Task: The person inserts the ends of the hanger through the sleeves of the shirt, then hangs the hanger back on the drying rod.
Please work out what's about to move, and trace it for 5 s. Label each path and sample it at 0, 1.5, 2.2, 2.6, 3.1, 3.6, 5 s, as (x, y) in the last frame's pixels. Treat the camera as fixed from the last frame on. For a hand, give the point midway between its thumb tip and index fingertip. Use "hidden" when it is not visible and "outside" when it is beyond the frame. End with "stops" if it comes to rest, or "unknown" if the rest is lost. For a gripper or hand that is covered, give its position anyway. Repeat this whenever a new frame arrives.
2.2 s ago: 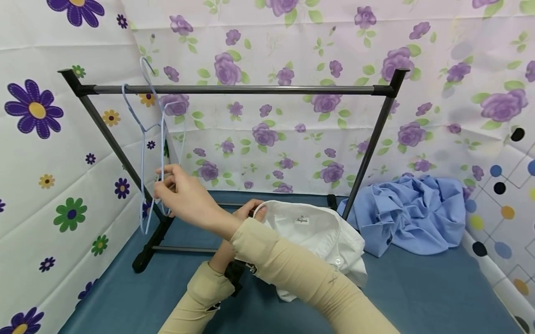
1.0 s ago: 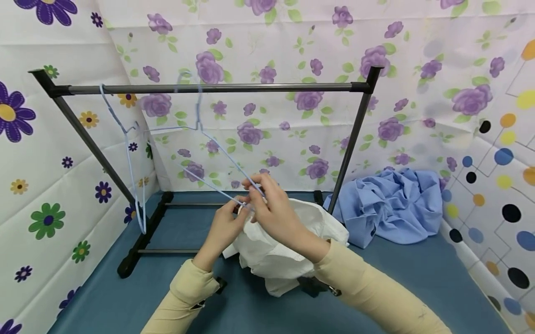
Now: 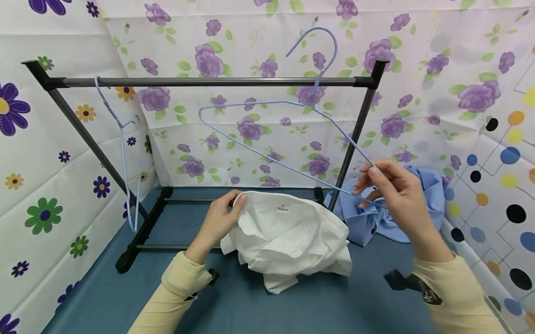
light blue wire hanger: (301, 137) (316, 204) (306, 195) (305, 193) (298, 192) (295, 190) (300, 187)
white collared shirt: (288, 238) (289, 235) (289, 235) (290, 233) (292, 231) (291, 229) (275, 223)
left hand: (246, 197) (242, 185) (251, 183) (254, 179) (263, 174) (272, 167) (257, 147)
right hand: (360, 173) (385, 216) (368, 212) (365, 213) (359, 214) (351, 214) (352, 226)

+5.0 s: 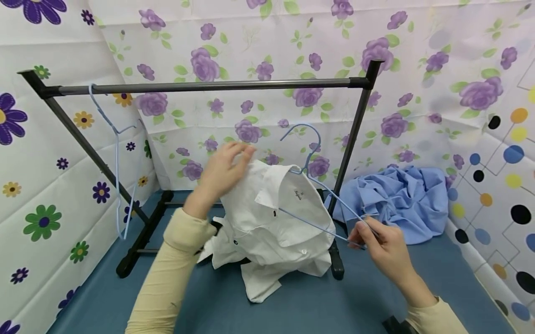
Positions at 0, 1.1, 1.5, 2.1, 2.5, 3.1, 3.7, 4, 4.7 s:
light blue wire hanger: (297, 190) (303, 200) (312, 195) (319, 196) (302, 197) (293, 193) (302, 185) (307, 185) (301, 193)
white collared shirt: (272, 227) (265, 225) (262, 220) (268, 229) (267, 234) (269, 234) (268, 228) (266, 227) (268, 234)
left hand: (253, 150) (235, 157) (225, 149) (237, 174) (251, 183) (271, 184) (273, 168) (250, 166) (253, 184)
right hand: (350, 229) (353, 236) (360, 234) (363, 232) (356, 231) (342, 231) (340, 229) (344, 227) (344, 232)

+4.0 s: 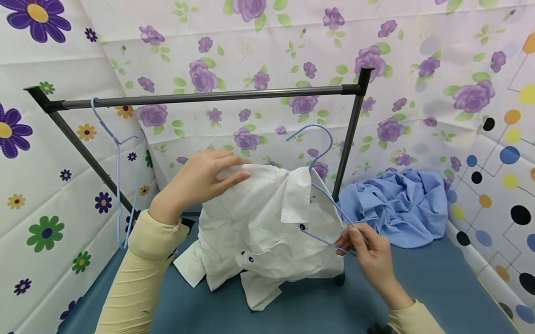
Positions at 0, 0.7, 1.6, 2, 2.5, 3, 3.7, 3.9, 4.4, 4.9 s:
light blue wire hanger: (304, 189) (297, 197) (297, 200) (287, 192) (277, 182) (275, 176) (273, 173) (272, 173) (274, 175) (272, 171)
white collared shirt: (263, 232) (265, 238) (264, 239) (262, 234) (267, 226) (270, 225) (270, 222) (269, 223) (271, 223) (271, 219)
left hand: (247, 172) (250, 189) (252, 190) (243, 183) (233, 173) (229, 172) (228, 175) (226, 176) (230, 178) (230, 174)
right hand: (342, 231) (341, 235) (319, 227) (326, 225) (350, 216) (363, 204) (358, 212) (355, 201) (342, 202) (339, 190)

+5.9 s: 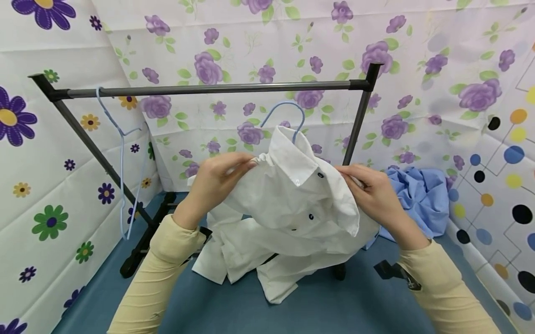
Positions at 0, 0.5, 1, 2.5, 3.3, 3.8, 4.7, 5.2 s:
light blue wire hanger: (293, 156) (294, 148) (307, 134) (308, 147) (307, 156) (304, 157) (309, 160) (325, 134)
white collared shirt: (286, 212) (288, 206) (293, 191) (292, 207) (294, 214) (294, 214) (295, 215) (301, 197)
left hand: (252, 165) (248, 160) (221, 145) (218, 168) (214, 171) (211, 171) (214, 166) (211, 185)
right hand: (332, 174) (334, 167) (350, 144) (347, 153) (349, 164) (361, 183) (364, 186) (379, 166)

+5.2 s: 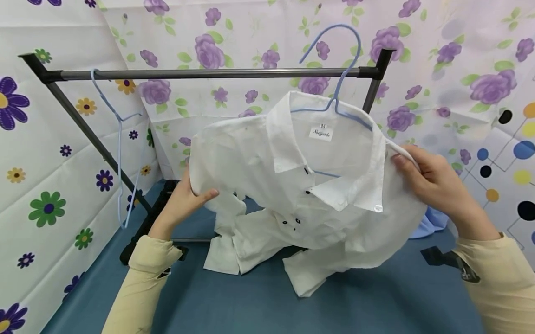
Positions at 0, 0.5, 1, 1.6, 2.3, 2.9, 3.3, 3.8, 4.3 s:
light blue wire hanger: (331, 125) (341, 93) (317, 102) (274, 82) (238, 36) (279, 76) (285, 94) (287, 105) (288, 111)
white collared shirt: (304, 190) (306, 172) (293, 178) (257, 163) (214, 120) (252, 155) (256, 171) (261, 181) (264, 185)
left hand: (212, 176) (237, 211) (246, 231) (214, 214) (181, 175) (196, 201) (192, 213) (187, 218) (187, 222)
right hand: (386, 160) (391, 142) (376, 141) (332, 128) (304, 89) (331, 126) (334, 140) (330, 147) (329, 149)

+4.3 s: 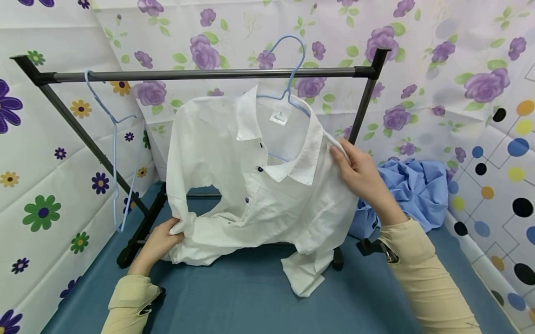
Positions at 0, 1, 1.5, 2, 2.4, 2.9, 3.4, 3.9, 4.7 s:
light blue wire hanger: (284, 111) (288, 122) (288, 127) (289, 127) (289, 128) (288, 128) (265, 127) (213, 129) (162, 125)
white collared shirt: (261, 186) (266, 195) (267, 197) (269, 198) (269, 198) (267, 199) (248, 198) (211, 195) (166, 195)
left hand: (184, 224) (186, 231) (186, 233) (187, 232) (187, 233) (185, 234) (167, 233) (143, 233) (119, 229)
right hand: (325, 149) (326, 158) (324, 162) (326, 164) (329, 166) (344, 183) (314, 189) (256, 191) (184, 201)

